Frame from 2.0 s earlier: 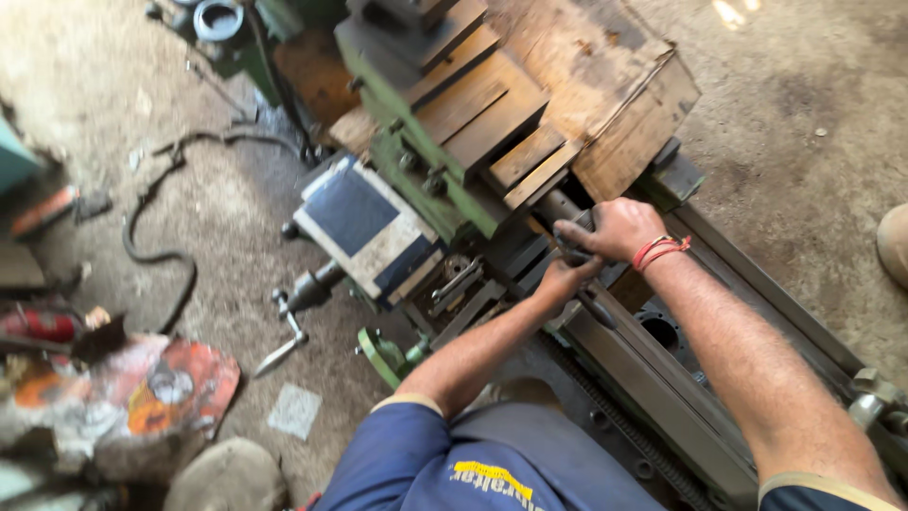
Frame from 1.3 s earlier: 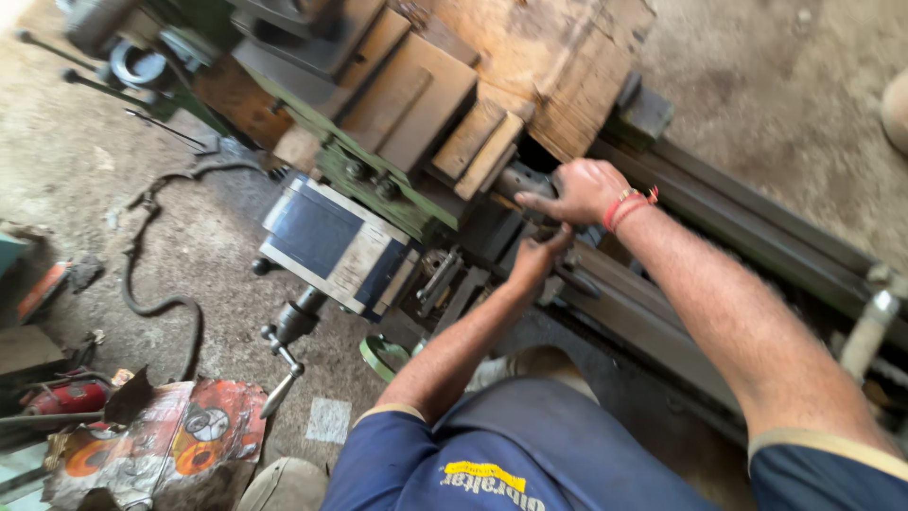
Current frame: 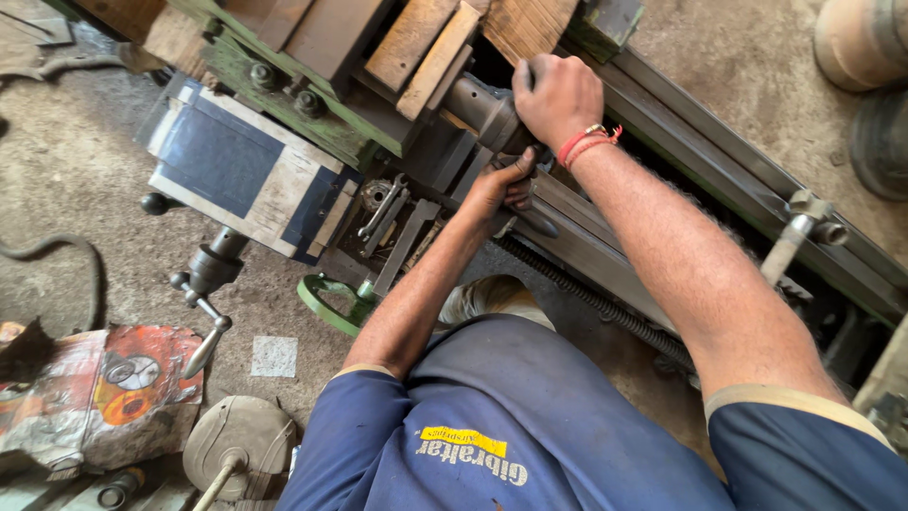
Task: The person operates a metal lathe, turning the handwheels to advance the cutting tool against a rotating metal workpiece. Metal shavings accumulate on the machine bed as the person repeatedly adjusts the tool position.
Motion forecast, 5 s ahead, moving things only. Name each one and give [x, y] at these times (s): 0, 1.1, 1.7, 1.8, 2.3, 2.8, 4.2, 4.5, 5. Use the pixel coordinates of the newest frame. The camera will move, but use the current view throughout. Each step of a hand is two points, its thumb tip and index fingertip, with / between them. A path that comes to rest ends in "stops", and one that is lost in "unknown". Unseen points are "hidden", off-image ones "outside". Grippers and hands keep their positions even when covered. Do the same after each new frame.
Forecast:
metal ball-crank handwheel: [529, 153] [528, 165] [523, 170] [525, 172] [523, 169] [527, 170] [530, 163] stops
left hand: [530, 149]/[519, 175] [528, 157]/[529, 184] [525, 169]/[507, 199] [524, 171]/[507, 199] [524, 169]/[508, 196] [528, 168]/[516, 203] [529, 153]/[511, 188] [526, 156]/[509, 191] [528, 155]/[521, 183]

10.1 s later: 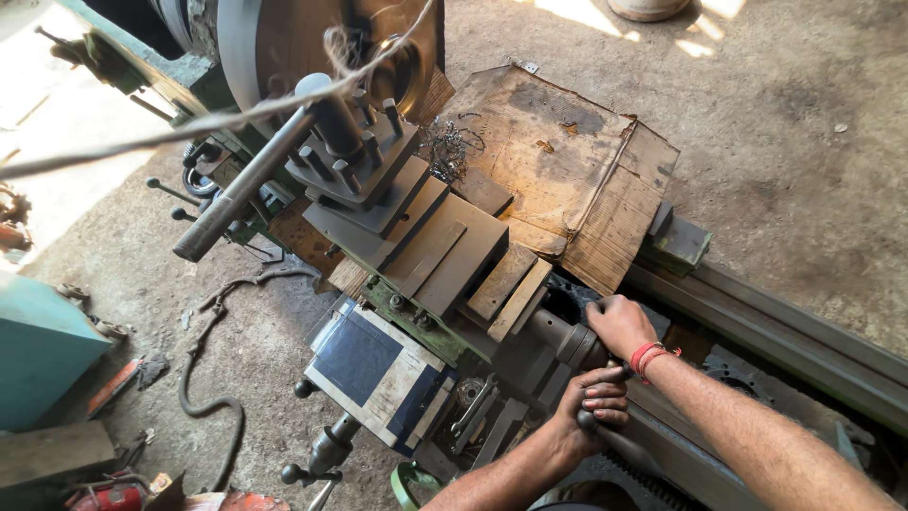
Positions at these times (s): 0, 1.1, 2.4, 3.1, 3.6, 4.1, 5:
metal ball-crank handwheel: [610, 368] [603, 367] [598, 368] [597, 353] [595, 365] [566, 385] [567, 359]
left hand: [617, 368]/[611, 373] [612, 367]/[615, 370] [607, 364]/[603, 372] [604, 347]/[582, 362] [617, 351]/[619, 361] [567, 370]/[576, 375] [561, 349]/[579, 344]
right hand: [589, 304]/[597, 319] [582, 309]/[591, 324] [578, 313]/[583, 323] [582, 291]/[592, 292] [595, 308]/[589, 314] [759, 413]/[759, 414] [718, 382]/[719, 383]

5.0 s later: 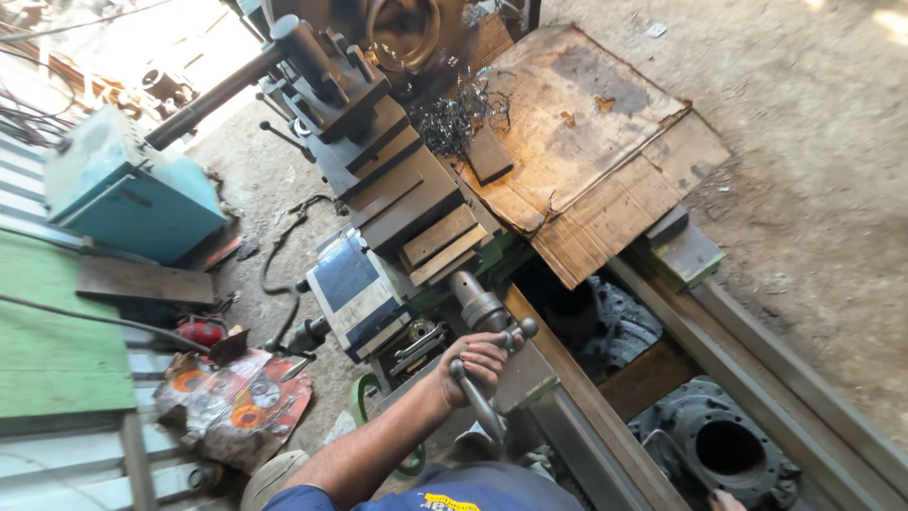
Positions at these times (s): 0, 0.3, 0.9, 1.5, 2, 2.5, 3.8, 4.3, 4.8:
thin metal chip hook with loop handle: hidden [733, 370] [524, 190] [535, 227] [461, 182] [551, 223] [498, 199] [491, 189] [487, 194]
right hand: [714, 439]/[717, 440] [693, 437]/[698, 432] [505, 202]/[513, 201] [545, 255]/[537, 234] [479, 221]/[476, 198] [566, 276]/[550, 260] [496, 218]/[487, 213] [493, 220]/[500, 206] [487, 215]/[493, 206]

